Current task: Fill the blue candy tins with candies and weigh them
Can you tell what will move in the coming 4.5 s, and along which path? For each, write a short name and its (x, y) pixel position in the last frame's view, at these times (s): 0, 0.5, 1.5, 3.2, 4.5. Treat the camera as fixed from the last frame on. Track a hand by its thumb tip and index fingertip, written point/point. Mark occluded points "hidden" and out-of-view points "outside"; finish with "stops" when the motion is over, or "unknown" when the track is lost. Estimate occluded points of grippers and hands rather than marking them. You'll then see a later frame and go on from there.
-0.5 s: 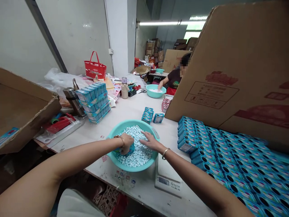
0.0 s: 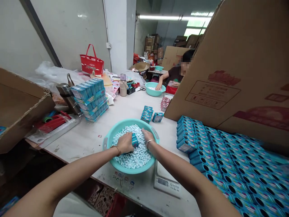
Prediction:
blue candy tin: (134, 142) (127, 137) (127, 136) (133, 142) (131, 141)
blue candy tin: (135, 138) (126, 131) (127, 130) (132, 136) (131, 135)
left hand: (133, 148)/(133, 135) (128, 141)/(126, 127) (128, 141)/(127, 128) (131, 146)/(132, 134) (131, 145)/(130, 131)

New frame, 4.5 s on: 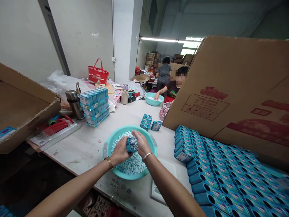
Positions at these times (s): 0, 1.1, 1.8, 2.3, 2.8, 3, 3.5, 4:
blue candy tin: (131, 147) (129, 147) (120, 153) (124, 147) (126, 148) (126, 148) (128, 149) (169, 168)
blue candy tin: (131, 141) (130, 138) (124, 146) (126, 139) (127, 140) (128, 140) (130, 141) (165, 158)
handful of white candies: hidden hidden hidden (139, 147) (138, 138) (141, 135) (142, 142) (190, 152)
left hand: (130, 151)/(130, 137) (133, 152)/(129, 136) (125, 160)/(122, 140) (129, 152)/(125, 137) unknown
right hand: (136, 130)/(133, 132) (139, 128)/(134, 129) (131, 159)/(132, 157) (141, 135)/(140, 139) (143, 128)/(141, 130) (145, 127)/(144, 129) (142, 134)/(141, 138) (192, 147)/(192, 150)

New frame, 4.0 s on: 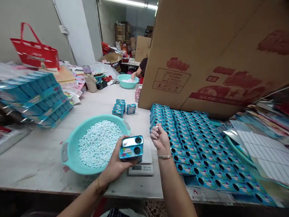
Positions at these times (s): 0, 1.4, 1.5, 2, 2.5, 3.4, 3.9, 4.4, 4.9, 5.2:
blue candy tin: (131, 153) (116, 176) stops
blue candy tin: (132, 142) (143, 147) (143, 147) (143, 147) (146, 147) (152, 143) (152, 144) (145, 144) stops
handful of white candies: (156, 128) (164, 142) (164, 142) (165, 142) (161, 144) (160, 143) (159, 145) (164, 145) (168, 145) (169, 147)
left hand: (137, 160)/(129, 137) (121, 179)/(119, 168) (120, 181)/(116, 168) (120, 170)/(119, 151) (144, 148)/(146, 143) (154, 145)/(155, 141) (150, 145)/(155, 142) (147, 148)/(145, 140) (147, 155)/(156, 141) (146, 144)/(144, 141)
right hand: (158, 123)/(158, 126) (166, 138)/(166, 140) (166, 138)/(166, 140) (167, 138)/(167, 140) (164, 139)/(163, 141) (163, 138)/(163, 139) (160, 138)/(161, 139) (167, 139)/(167, 140) (169, 138)/(170, 140) (170, 140)/(170, 141)

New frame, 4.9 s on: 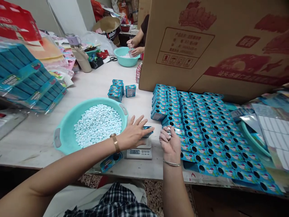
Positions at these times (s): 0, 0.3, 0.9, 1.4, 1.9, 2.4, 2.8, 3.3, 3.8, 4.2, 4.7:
blue candy tin: (145, 131) (145, 131) (145, 131) (145, 131) (145, 131) (145, 131) (145, 131) (145, 131) (144, 127) (132, 100) (132, 98)
left hand: (144, 142)/(154, 128) (141, 132)/(140, 129) (130, 133)/(131, 127) (128, 137)/(129, 130) (125, 136)/(126, 129) (124, 138)/(126, 130) (126, 137)/(128, 131) (134, 135)/(136, 128) (145, 129)/(146, 123) (135, 100)/(135, 96) unknown
right hand: (171, 125)/(171, 127) (171, 127)/(172, 128) (164, 123)/(161, 126) (153, 123)/(150, 127) unknown

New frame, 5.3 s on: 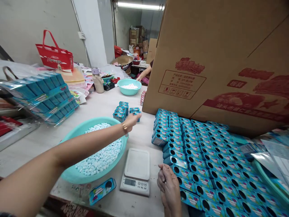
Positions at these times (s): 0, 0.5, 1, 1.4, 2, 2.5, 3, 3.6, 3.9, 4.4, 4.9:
blue candy tin: (103, 191) (109, 190) (131, 171) (139, 161) (139, 161) (140, 161) (152, 162) (142, 159) stops
handful of white candies: hidden hidden (166, 188) (171, 178) (162, 159) (162, 164) (159, 165) (167, 169) (168, 171) hidden hidden
left hand: (145, 118)/(143, 117) (105, 199)/(116, 177) (130, 175)/(140, 154) (137, 166)/(134, 131) (120, 176)/(120, 148) (135, 166)/(138, 158) (146, 163)/(151, 158) (139, 165)/(140, 146) (131, 162)/(132, 142) (127, 167)/(129, 151) (128, 169)/(130, 152)
right hand: (163, 166)/(159, 167) (152, 170)/(149, 169) (165, 174)/(162, 175) (174, 166)/(173, 171) (166, 147)/(164, 151) (167, 153)/(164, 154) (163, 155)/(161, 154) (170, 159)/(168, 159) (171, 158)/(167, 158) (161, 152)/(156, 156) (144, 147)/(144, 155)

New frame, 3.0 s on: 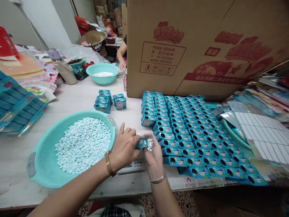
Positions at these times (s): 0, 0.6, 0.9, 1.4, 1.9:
blue candy tin: (143, 143) (134, 143) stops
handful of white candies: (150, 144) (157, 145) (158, 147) hidden hidden
left hand: (137, 146)/(141, 140) (131, 149)/(129, 132) (121, 150)/(118, 131) (118, 156)/(117, 140) (119, 156)/(119, 141)
right hand: (152, 134)/(150, 134) (159, 136)/(157, 136) (159, 135)/(156, 136) (149, 132)/(146, 137) (133, 132)/(134, 140)

